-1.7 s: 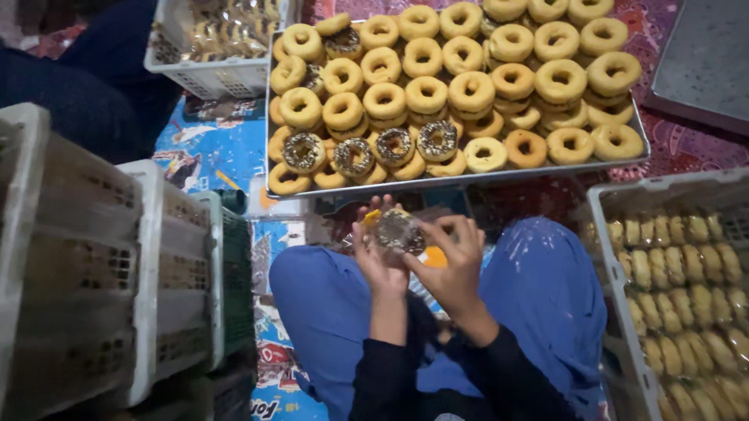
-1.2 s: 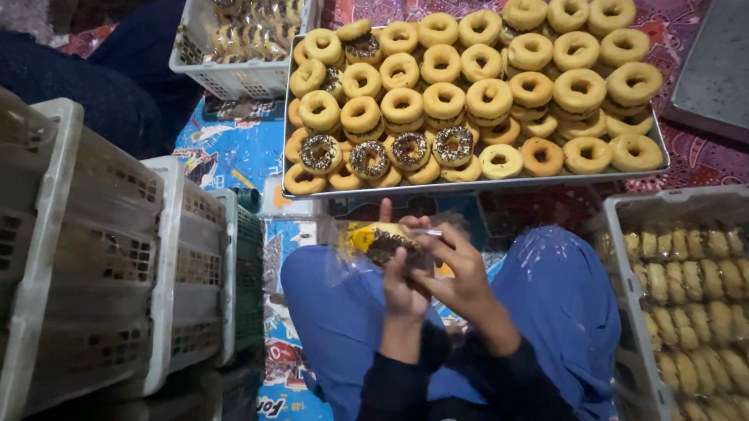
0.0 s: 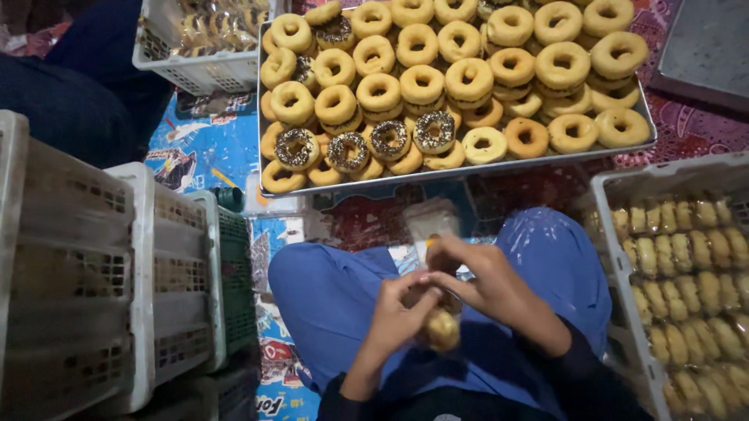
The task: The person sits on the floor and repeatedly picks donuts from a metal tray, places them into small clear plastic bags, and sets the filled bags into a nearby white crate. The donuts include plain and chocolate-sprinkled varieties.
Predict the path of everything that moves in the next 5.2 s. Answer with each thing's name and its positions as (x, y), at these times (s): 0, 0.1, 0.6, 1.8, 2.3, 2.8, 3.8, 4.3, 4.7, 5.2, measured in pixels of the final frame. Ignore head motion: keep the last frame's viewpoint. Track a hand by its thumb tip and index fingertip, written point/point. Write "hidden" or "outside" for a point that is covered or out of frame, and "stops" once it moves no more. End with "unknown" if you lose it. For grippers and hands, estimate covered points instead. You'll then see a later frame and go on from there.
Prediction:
chocolate sprinkled donut: (440, 327) (438, 327) (395, 318) (389, 319) (388, 269) (366, 310) hidden hidden hidden hidden
chocolate sprinkled donut: (434, 131) (434, 131) (434, 131) (434, 131) (434, 131) (434, 131) (434, 131) (434, 131) (444, 140) (357, 233)
clear plastic bag with yellow logo: (438, 318) (436, 319) (400, 307) (395, 307) (388, 265) (366, 310) hidden hidden hidden hidden
clear plastic bag with yellow logo: hidden hidden hidden hidden hidden (429, 249) (431, 243) (407, 238) (354, 235) (350, 230)
left hand: (434, 295)/(439, 284) (432, 291)/(438, 286) (385, 291)/(398, 285) (371, 301)/(374, 287) (346, 305)/(336, 273) (331, 267)/(334, 270) (405, 238)/(391, 236) (380, 229)/(384, 221) (326, 235)/(346, 226) (344, 230)/(348, 207)
right hand: (432, 283)/(428, 260) (433, 287)/(425, 264) (438, 229)/(441, 221) (417, 265)/(425, 257) (370, 294)/(387, 231) (376, 263)/(375, 268) (435, 254)/(431, 246) (413, 271)/(416, 236) (435, 170)/(462, 148) (387, 256)/(391, 229)

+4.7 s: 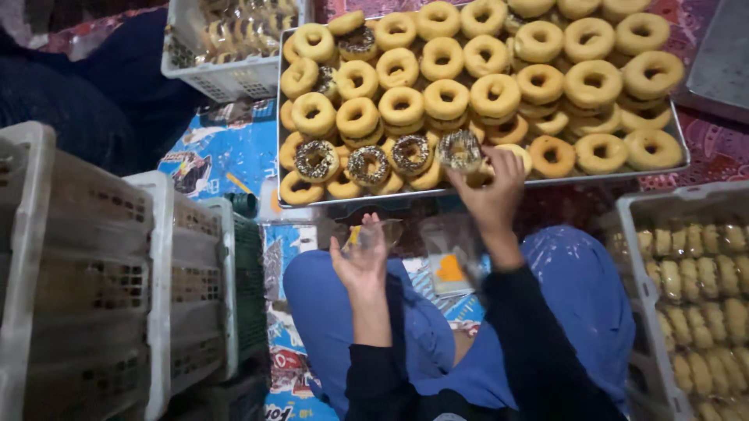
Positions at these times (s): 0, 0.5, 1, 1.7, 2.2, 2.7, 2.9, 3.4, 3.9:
chocolate sprinkled donut: (460, 150) (365, 244) (434, 336) (351, 284) (372, 319) (366, 309) (368, 279) (368, 229) (368, 229)
clear plastic bag with yellow logo: (360, 239) (357, 239) (430, 324) (351, 280) (373, 318) (366, 312) (366, 281) (368, 229) (368, 229)
clear plastic bag with yellow logo: hidden hidden hidden hidden (438, 249) (438, 249) (438, 249) (438, 242) (362, 240)
left hand: (333, 238)/(352, 229) (351, 237)/(355, 213) (410, 287)/(419, 278) (343, 281)/(342, 257) (347, 274)/(346, 272) (339, 313)/(335, 318) (347, 278)/(341, 285) (420, 240)/(409, 234) (338, 230)/(344, 224)
right hand: (447, 177)/(477, 154) (395, 268)/(400, 240) (415, 279)/(411, 258) (457, 257)/(451, 213) (371, 270)/(364, 266) (378, 319)/(378, 329) (411, 277)/(418, 274) (447, 260)/(440, 253) (397, 240)/(410, 220)

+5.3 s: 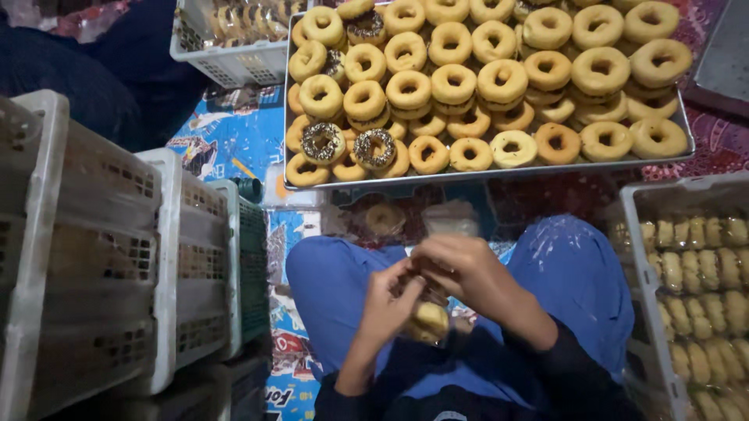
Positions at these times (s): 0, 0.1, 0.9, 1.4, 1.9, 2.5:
chocolate sprinkled donut: (428, 320) (430, 314) (390, 284) (353, 258) (381, 221) (373, 216)
clear plastic bag with yellow logo: (426, 312) (429, 308) (388, 274) (353, 262) (381, 223) (373, 218)
clear plastic bag with yellow logo: (451, 222) (451, 222) (451, 222) (451, 222) (440, 227) (472, 188)
left hand: (420, 279)/(425, 271) (418, 279)/(425, 277) (360, 268)/(358, 250) (338, 269)/(335, 274) (362, 228)/(353, 229) (477, 274)/(478, 246)
right hand: (419, 273)/(415, 254) (422, 282)/(410, 261) (379, 283)/(386, 235) (380, 266)/(378, 277) (446, 250)/(449, 246) (461, 256)/(459, 224)

